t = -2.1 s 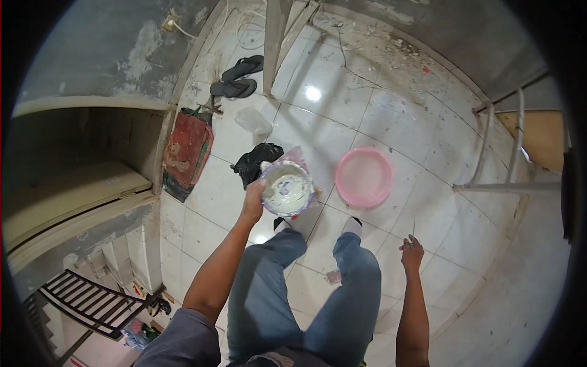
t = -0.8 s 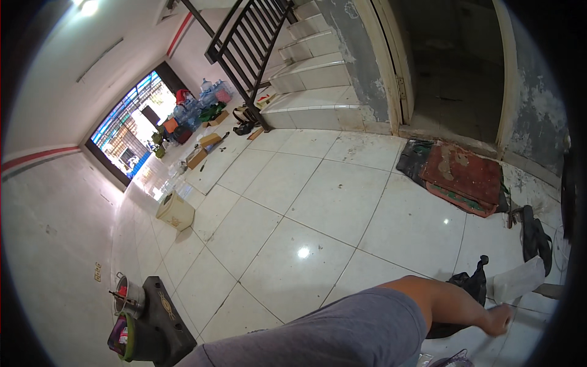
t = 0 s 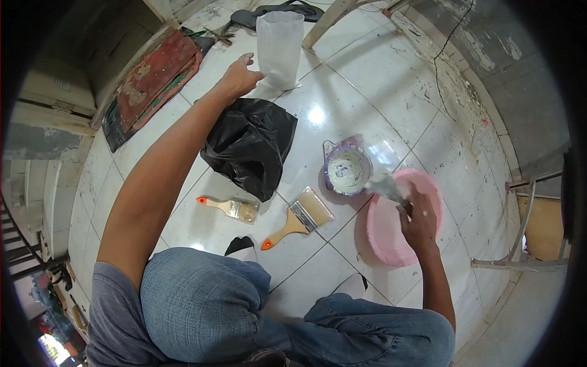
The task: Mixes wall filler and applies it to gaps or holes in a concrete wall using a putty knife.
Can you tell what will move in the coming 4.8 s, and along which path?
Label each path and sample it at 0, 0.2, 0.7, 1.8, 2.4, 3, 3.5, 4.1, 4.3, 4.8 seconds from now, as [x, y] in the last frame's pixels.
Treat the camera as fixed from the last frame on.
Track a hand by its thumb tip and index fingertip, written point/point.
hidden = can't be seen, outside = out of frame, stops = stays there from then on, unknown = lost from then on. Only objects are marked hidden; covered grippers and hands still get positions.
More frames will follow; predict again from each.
wooden-handled putty knife: [393, 192] [375, 186] [378, 178] hidden hidden [392, 185] [392, 185] [392, 185] hidden hidden
clear plastic bag of white powder: [279, 50] [279, 50] [281, 48] [458, 143] [381, 219] [369, 224] [370, 222] [375, 221] [377, 221] [379, 218]
left hand: [265, 72]/[250, 56] [273, 68]/[259, 55] [262, 57]/[258, 59] [401, 100]/[400, 99] [374, 232]/[369, 217] [372, 234]/[370, 231] [381, 234]/[377, 225] [393, 233]/[383, 218] [396, 230]/[385, 213] [400, 225]/[385, 205]
right hand: [406, 206]/[415, 184] [386, 197]/[385, 171] [390, 188]/[396, 160] [462, 158]/[459, 150] [403, 218]/[407, 222] [391, 206]/[388, 203] [391, 199]/[387, 198] [394, 195]/[390, 195] [395, 193]/[391, 190] [397, 189]/[395, 187]

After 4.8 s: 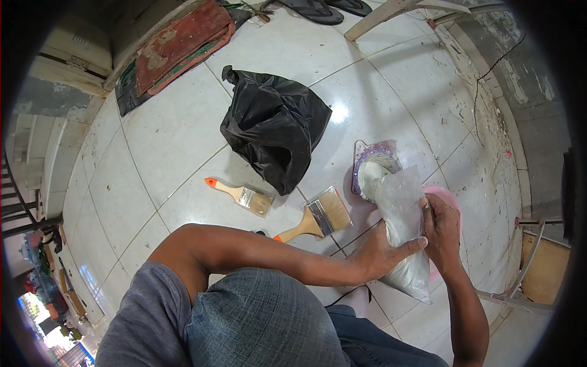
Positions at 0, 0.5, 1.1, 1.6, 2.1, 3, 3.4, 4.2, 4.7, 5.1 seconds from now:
clear plastic bag of white powder: [404, 231] [403, 232] [406, 232] [407, 231] [408, 230] [412, 230] [411, 232] [391, 235] [398, 239] [403, 238]
left hand: [425, 243]/[408, 218] [425, 241]/[409, 219] [428, 242]/[410, 212] [428, 240]/[408, 216] [429, 241]/[406, 210] [431, 243]/[407, 207] [428, 247]/[399, 209] [392, 267]/[375, 220] [408, 265]/[385, 215] [421, 260]/[392, 210]
right hand: [425, 203]/[422, 200] [425, 202]/[422, 201] [429, 201]/[423, 200] [429, 201]/[423, 198] [429, 199]/[425, 200] [440, 199]/[433, 200] [438, 200]/[432, 200] [410, 209]/[407, 212] [421, 197]/[419, 210] [423, 195]/[423, 212]

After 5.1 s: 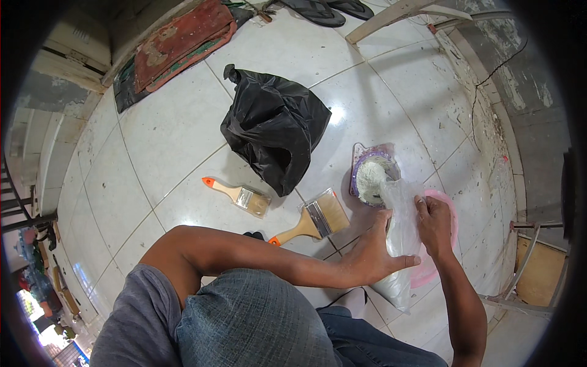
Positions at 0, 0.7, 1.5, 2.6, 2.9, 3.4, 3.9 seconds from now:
clear plastic bag of white powder: [400, 240] [405, 239] [401, 245] [384, 237] [383, 249] [384, 249] [421, 217]
left hand: [418, 262]/[390, 212] [425, 256]/[388, 209] [415, 267]/[381, 223] [368, 228]/[372, 205] [382, 230]/[389, 215] [391, 232]/[390, 228] [421, 176]/[420, 175]
right hand: [420, 198]/[419, 215] [422, 193]/[422, 214] [422, 189]/[422, 208] [406, 265]/[403, 254] [399, 279]/[396, 269] [403, 279]/[400, 270] [438, 252]/[449, 236]

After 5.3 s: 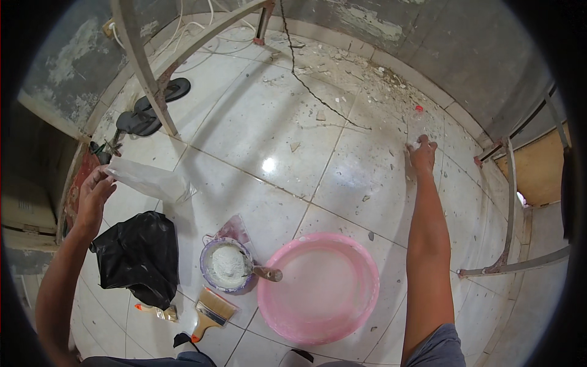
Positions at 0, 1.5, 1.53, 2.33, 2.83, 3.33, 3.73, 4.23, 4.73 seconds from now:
small purple mixing bowl: [227, 265] [227, 265] [224, 267] [246, 273] stops
clear plastic bag of white powder: [154, 182] [141, 188] stops
pink plastic basin: [318, 288] [332, 291] [334, 293] [342, 292] [322, 288] [315, 280] [346, 287] [355, 261] [338, 276]
left hand: [108, 178]/[114, 171] [208, 256]/[212, 239] [209, 257]/[212, 240] [238, 275]/[241, 283] [241, 276]/[242, 284] [244, 277]/[244, 286] [235, 274]/[236, 277] [220, 300]/[221, 291] [215, 260]/[214, 260]
right hand: [407, 149]/[420, 137] [371, 313]/[374, 302] [374, 315]/[378, 304] [390, 323]/[394, 312] [380, 322]/[383, 309] [370, 319]/[374, 305] [377, 329]/[384, 314] [373, 301]/[372, 295] [379, 303]/[397, 291]

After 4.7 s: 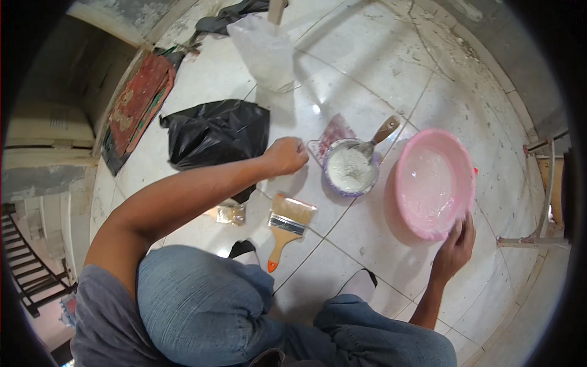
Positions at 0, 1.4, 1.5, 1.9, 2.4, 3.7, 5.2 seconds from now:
wooden-handled putty knife: [377, 139] [376, 157] [375, 163] [365, 171] [364, 173] [374, 172] [382, 181]
wide paintbrush with orange tip: [287, 227] [206, 244] [209, 242] [209, 223] stops
wide red-stained plastic scraper: [333, 134] [333, 134] [333, 134] [333, 134] [331, 137] [302, 129] [318, 234]
left hand: [307, 158]/[302, 160] [207, 271]/[201, 254] [210, 268]/[204, 252] [278, 220]/[277, 201] [324, 166]/[312, 142] [281, 128]/[278, 124] [329, 181]/[322, 186]
right hand: [459, 223]/[472, 215] [378, 160]/[386, 148] [377, 167]/[384, 155] [367, 180]/[372, 166] [369, 181]/[370, 165] [376, 177]/[386, 168] [381, 188]/[391, 178]

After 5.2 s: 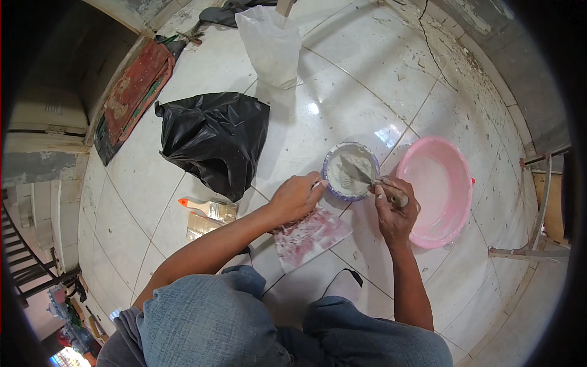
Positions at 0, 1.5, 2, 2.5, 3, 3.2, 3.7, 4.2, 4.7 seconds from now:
small purple mixing bowl: [350, 171] [355, 182] [354, 183] [360, 191] stops
wooden-handled putty knife: [376, 183] [379, 205] [378, 189] [384, 211] [383, 200] [380, 205] [381, 202] [384, 212] [377, 223]
wide red-stained plastic scraper: [309, 236] [328, 250] [328, 250] [345, 255] [340, 262] [341, 264] [337, 265] [329, 261] [316, 252]
left hand: [322, 182]/[314, 186] [334, 195]/[336, 199] [338, 199]/[340, 202] [340, 204]/[340, 201] [342, 215]/[345, 212] [341, 213]/[344, 209] [343, 212]/[344, 208] [339, 207]/[339, 202] [334, 203]/[334, 201]
right hand: [374, 190]/[386, 181] [381, 213]/[388, 212] [386, 207]/[389, 192] [384, 231]/[387, 216] [390, 232]/[392, 210] [388, 233]/[388, 213] [386, 232]/[389, 212] [384, 232]/[386, 215] [444, 235]/[440, 240]

